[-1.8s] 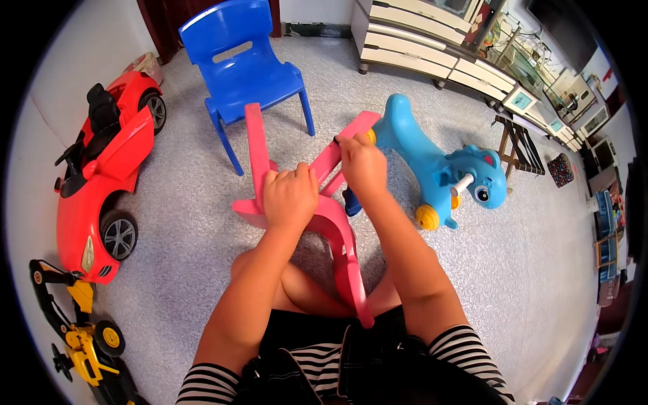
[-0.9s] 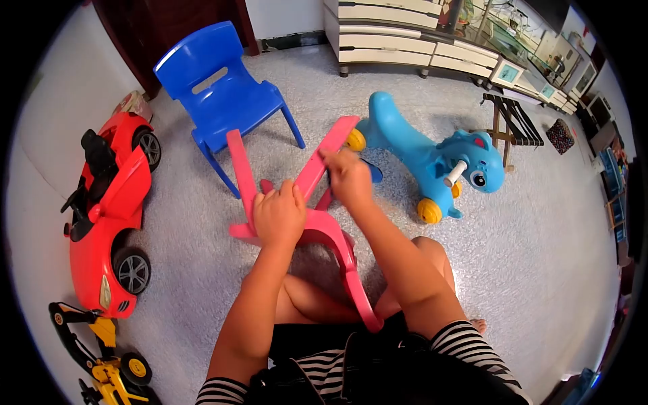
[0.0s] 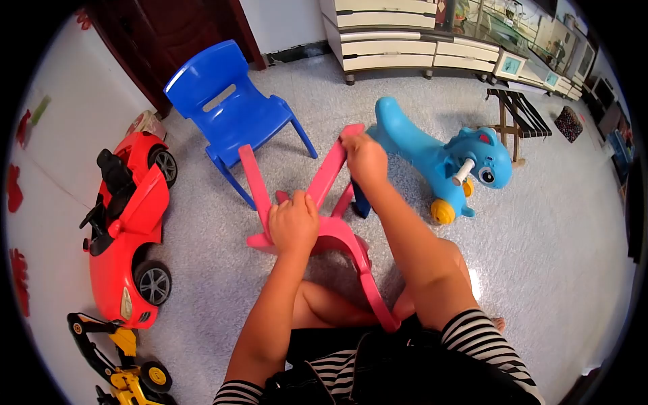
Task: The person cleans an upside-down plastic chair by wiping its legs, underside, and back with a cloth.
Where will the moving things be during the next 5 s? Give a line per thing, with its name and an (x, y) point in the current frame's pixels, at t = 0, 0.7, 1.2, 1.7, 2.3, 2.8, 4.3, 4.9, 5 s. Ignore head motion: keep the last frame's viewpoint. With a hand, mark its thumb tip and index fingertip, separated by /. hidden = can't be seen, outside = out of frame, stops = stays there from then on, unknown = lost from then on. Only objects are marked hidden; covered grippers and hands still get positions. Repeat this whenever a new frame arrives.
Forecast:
blue cleaning cloth: (359, 198) (369, 188) (384, 186) (393, 180) (385, 191) (362, 184) (335, 162) (370, 201) (315, 202)
left hand: (307, 196)/(302, 203) (308, 197)/(304, 203) (307, 197)/(303, 203) (307, 196)/(303, 203) (306, 196)/(302, 205) (307, 195)/(302, 202) (303, 209)/(298, 206) stops
right hand: (348, 144)/(343, 138) (329, 191)/(319, 182) (333, 178)/(327, 171) (345, 149)/(340, 145) (334, 175)/(328, 170) (361, 141)/(349, 135) (331, 175)/(331, 161) (322, 199)/(313, 191) (325, 213)/(314, 206)

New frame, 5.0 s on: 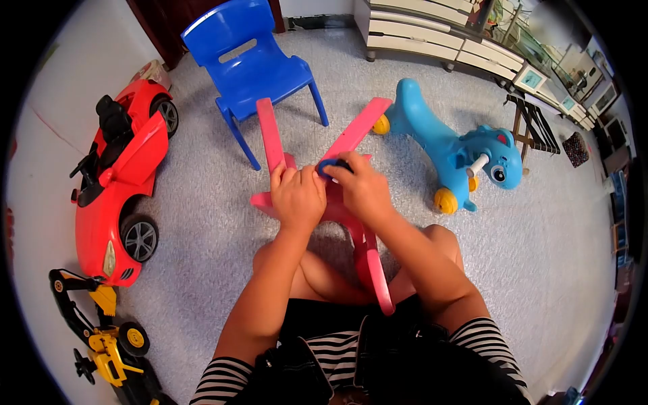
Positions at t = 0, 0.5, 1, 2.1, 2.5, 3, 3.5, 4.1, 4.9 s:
blue cleaning cloth: (332, 166) (340, 162) (335, 170) (348, 155) (340, 163) (346, 154) (352, 144) (350, 143) (337, 161)
left hand: (316, 174)/(313, 169) (315, 172)/(312, 169) (316, 173)/(313, 169) (315, 173)/(312, 172) (316, 174)/(313, 171) (315, 173)/(313, 170) (315, 172)/(312, 170) (278, 175)/(268, 158) (276, 177)/(270, 166)
right hand: (341, 179)/(331, 170) (343, 176)/(333, 165) (342, 182)/(330, 172) (350, 168)/(338, 158) (345, 176)/(334, 165) (349, 167)/(339, 155) (355, 155)/(343, 144) (352, 158)/(344, 146) (344, 174)/(331, 165)

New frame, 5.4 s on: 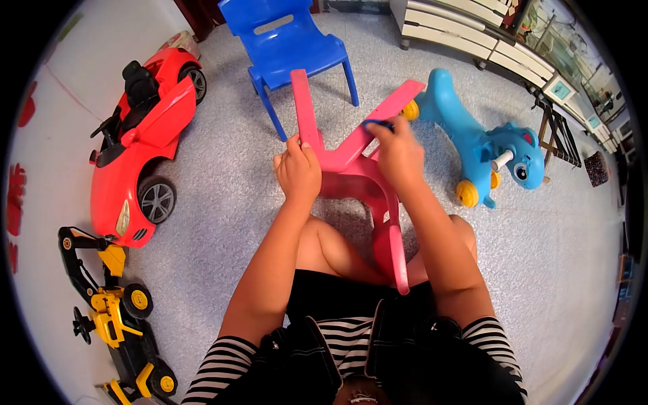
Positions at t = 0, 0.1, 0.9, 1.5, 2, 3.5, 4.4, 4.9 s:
blue cleaning cloth: (379, 126) (386, 120) (368, 141) (395, 175) (384, 121) (382, 179) (350, 170) (386, 175)
right hand: (374, 145)/(365, 133) (387, 134)/(380, 122) (374, 152)/(362, 142) (392, 127)/(382, 116) (383, 136)/(373, 122) (326, 166)/(311, 157) (358, 183)/(341, 172) (329, 157)/(316, 145)

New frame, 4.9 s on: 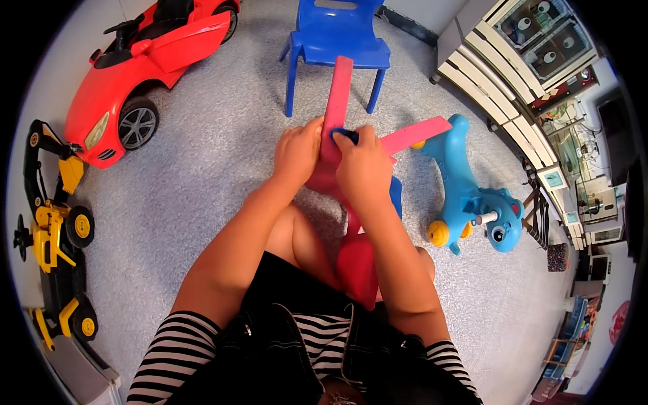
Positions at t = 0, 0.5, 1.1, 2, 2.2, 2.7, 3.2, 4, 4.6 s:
pink plastic child's chair: (344, 182) (342, 181) (344, 182) (347, 180) (346, 181) (347, 182) (362, 174) (356, 176) (354, 175)
blue cleaning cloth: (393, 190) (388, 177) (391, 176) (389, 177) (391, 175) (388, 172) (287, 173) (309, 169) (302, 161)
left hand: (319, 129)/(321, 119) (316, 130)/(319, 118) (319, 131)/(321, 120) (328, 141)/(322, 119) (328, 142)/(322, 119) (329, 144)/(322, 119) (216, 104)/(231, 101) (326, 113)/(316, 110) (328, 95)/(320, 98)
right hand: (346, 151)/(338, 135) (340, 126)/(335, 114) (345, 127)/(341, 113) (345, 157)/(341, 140) (345, 130)/(340, 115) (342, 161)/(345, 143) (365, 106)/(362, 106) (351, 114)/(351, 131) (350, 116)/(350, 132)

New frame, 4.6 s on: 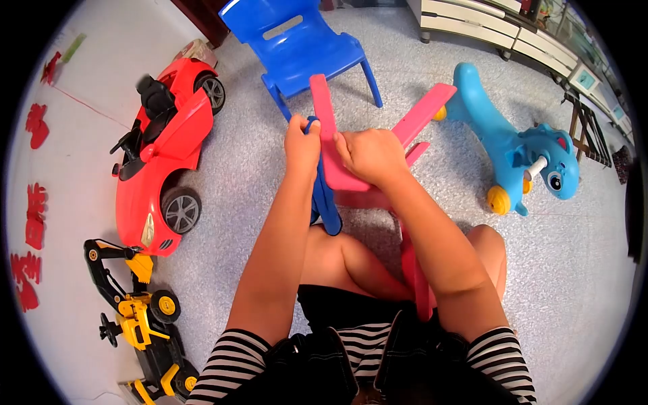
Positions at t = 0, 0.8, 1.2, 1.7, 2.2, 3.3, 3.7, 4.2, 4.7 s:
blue cleaning cloth: (323, 193) (328, 201) (320, 188) (326, 194) (327, 196) (311, 169) (314, 171) (310, 147) (322, 143)
left hand: (316, 122)/(310, 128) (332, 144)/(323, 146) (325, 109)/(317, 114) (328, 135)/(319, 140) (326, 132)/(317, 135) (322, 78)/(315, 80) (322, 112)/(315, 115) (316, 79)/(309, 85) (327, 137)/(317, 141)

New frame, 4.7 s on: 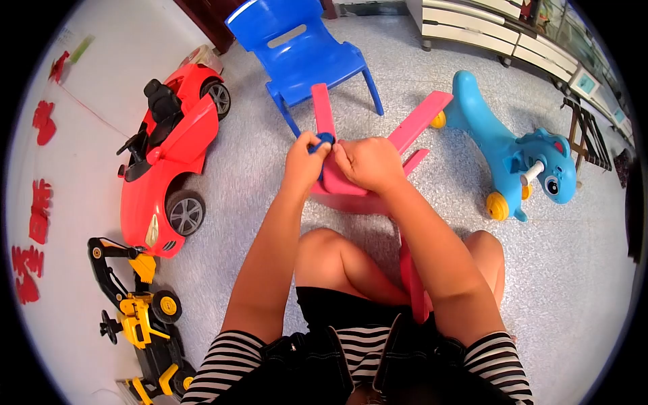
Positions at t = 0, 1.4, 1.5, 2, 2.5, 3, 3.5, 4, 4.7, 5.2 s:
blue cleaning cloth: (323, 150) (346, 202) (347, 204) (333, 204) (341, 206) (342, 203) (341, 206) (346, 208) (348, 208) (332, 201)
left hand: (328, 144)/(318, 148) (357, 183)/(317, 150) (353, 184)/(316, 147) (344, 188)/(334, 153) (342, 184)/(331, 159) (356, 182)/(332, 161) (348, 195)/(331, 156) (346, 183)/(326, 157) (349, 173)/(324, 159) (345, 164)/(330, 158)

